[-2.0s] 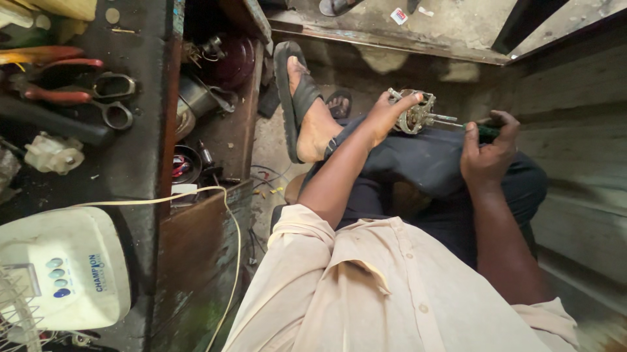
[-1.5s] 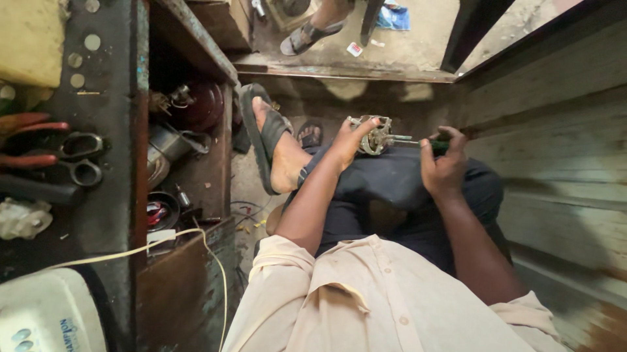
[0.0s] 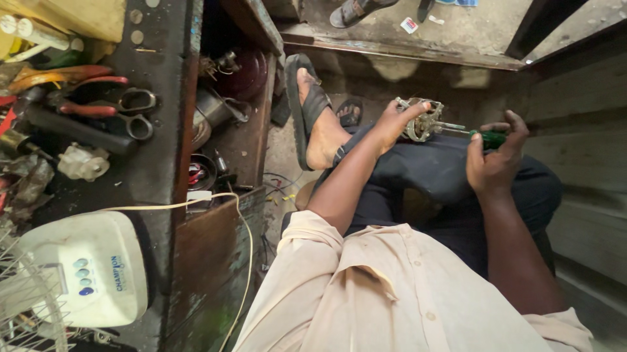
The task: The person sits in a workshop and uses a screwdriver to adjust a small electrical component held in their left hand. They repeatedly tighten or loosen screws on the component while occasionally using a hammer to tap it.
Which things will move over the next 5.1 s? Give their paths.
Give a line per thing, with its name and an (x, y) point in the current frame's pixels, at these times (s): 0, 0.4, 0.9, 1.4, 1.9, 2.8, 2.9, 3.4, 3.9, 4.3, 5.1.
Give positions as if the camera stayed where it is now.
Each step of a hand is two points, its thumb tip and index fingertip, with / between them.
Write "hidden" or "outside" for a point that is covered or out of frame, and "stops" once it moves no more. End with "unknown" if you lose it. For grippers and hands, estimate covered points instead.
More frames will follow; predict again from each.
small metal fan motor: (420, 119) (418, 120) (418, 121) (418, 122) (418, 122) (413, 107) (403, 114) (328, 193) (320, 212) stops
green-handled screwdriver: (477, 135) (477, 132) (476, 131) (474, 131) (475, 132) (487, 117) (493, 117) (415, 104) (308, 101) (47, 34) (56, 83)
left hand: (425, 104)/(419, 102) (423, 105)/(416, 102) (421, 107)/(413, 103) (420, 107)/(413, 104) (419, 106)/(413, 104) (411, 96)/(410, 90) (395, 102)/(400, 96) (297, 185)/(328, 178) (290, 206)/(316, 195) (292, 204)/(315, 192) (291, 200)/(314, 190)
right hand: (479, 137)/(508, 115) (478, 128)/(503, 107) (490, 121)/(497, 113) (487, 124)/(495, 118) (487, 124)/(498, 118) (512, 113)/(518, 108) (516, 110)/(522, 105) (443, 90)/(435, 90) (323, 93)/(317, 91) (75, 53)/(51, 14) (108, 169)/(105, 169)

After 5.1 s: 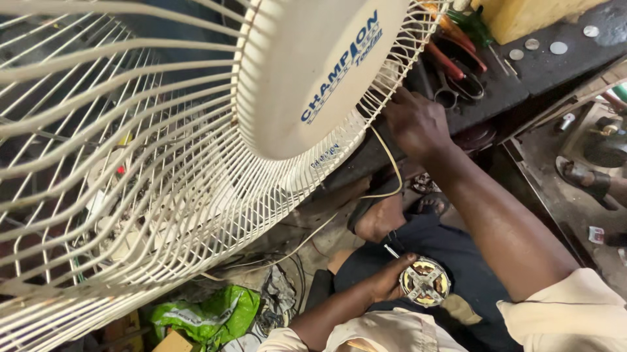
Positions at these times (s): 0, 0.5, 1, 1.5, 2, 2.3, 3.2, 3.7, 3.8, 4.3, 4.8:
small metal fan motor: (424, 282) (427, 280) (433, 283) (446, 285) (492, 312) (462, 288) (420, 292) (430, 266) stops
left hand: (412, 251)/(431, 264) (414, 252)/(430, 262) (418, 254)/(432, 260) (438, 279)/(445, 256) outside/(522, 298) outside/(444, 277) (411, 319)/(407, 260) (424, 278)/(428, 249) (425, 277)/(428, 249) (428, 285)/(431, 252) (425, 276)/(430, 248)

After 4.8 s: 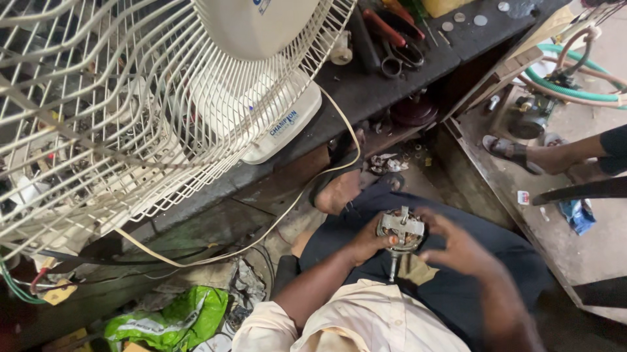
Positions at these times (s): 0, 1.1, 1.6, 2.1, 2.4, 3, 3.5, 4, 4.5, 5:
small metal fan motor: (401, 230) (405, 221) (413, 232) (405, 231) (404, 234) (412, 237) stops
white plastic gearbox housing: (340, 48) hidden (458, 232) (429, 239) (430, 249) (460, 249) (428, 248) (422, 249) (415, 247) (414, 247)
left hand: (396, 238)/(398, 215) (398, 237)/(403, 211) (410, 258)/(412, 212) (410, 259)/(412, 212) (409, 263)/(411, 213) stops

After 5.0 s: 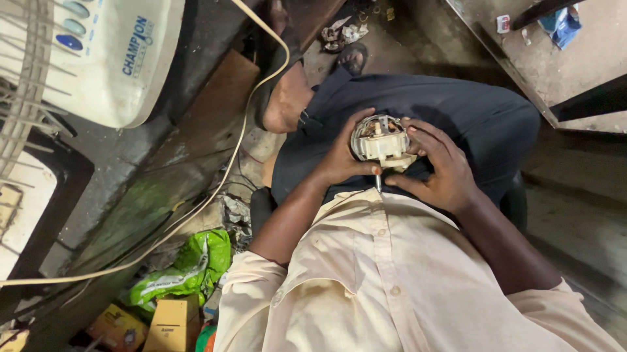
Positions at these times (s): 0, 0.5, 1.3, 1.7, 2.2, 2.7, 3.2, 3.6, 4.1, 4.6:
white plastic gearbox housing: (385, 148) (386, 149) (387, 150) (386, 145) (380, 139) (373, 144) (370, 140) stops
left hand: (382, 173)/(373, 111) (383, 173)/(374, 111) (384, 174)/(376, 113) (384, 170)/(375, 111) (355, 151)/(373, 112) (347, 128)/(370, 107) (344, 128)/(364, 107) stops
right hand: (394, 179)/(411, 129) (409, 144)/(407, 131) (410, 147)/(410, 137) (407, 142)/(406, 132) (402, 141)/(403, 133) (397, 142)/(399, 134) (392, 139)/(392, 129) stops

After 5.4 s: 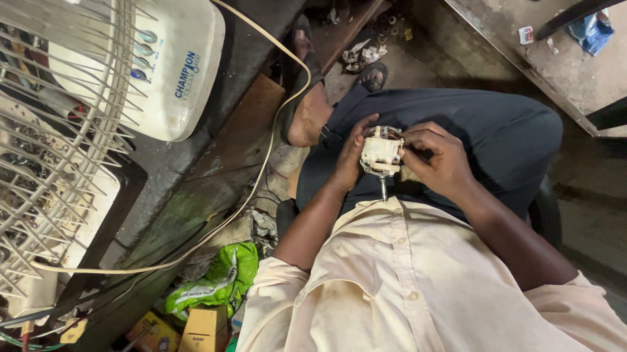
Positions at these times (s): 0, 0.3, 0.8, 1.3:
right hand: (401, 154)/(404, 141) (402, 163)/(404, 139) (385, 183)/(412, 135) (383, 186)/(409, 128)

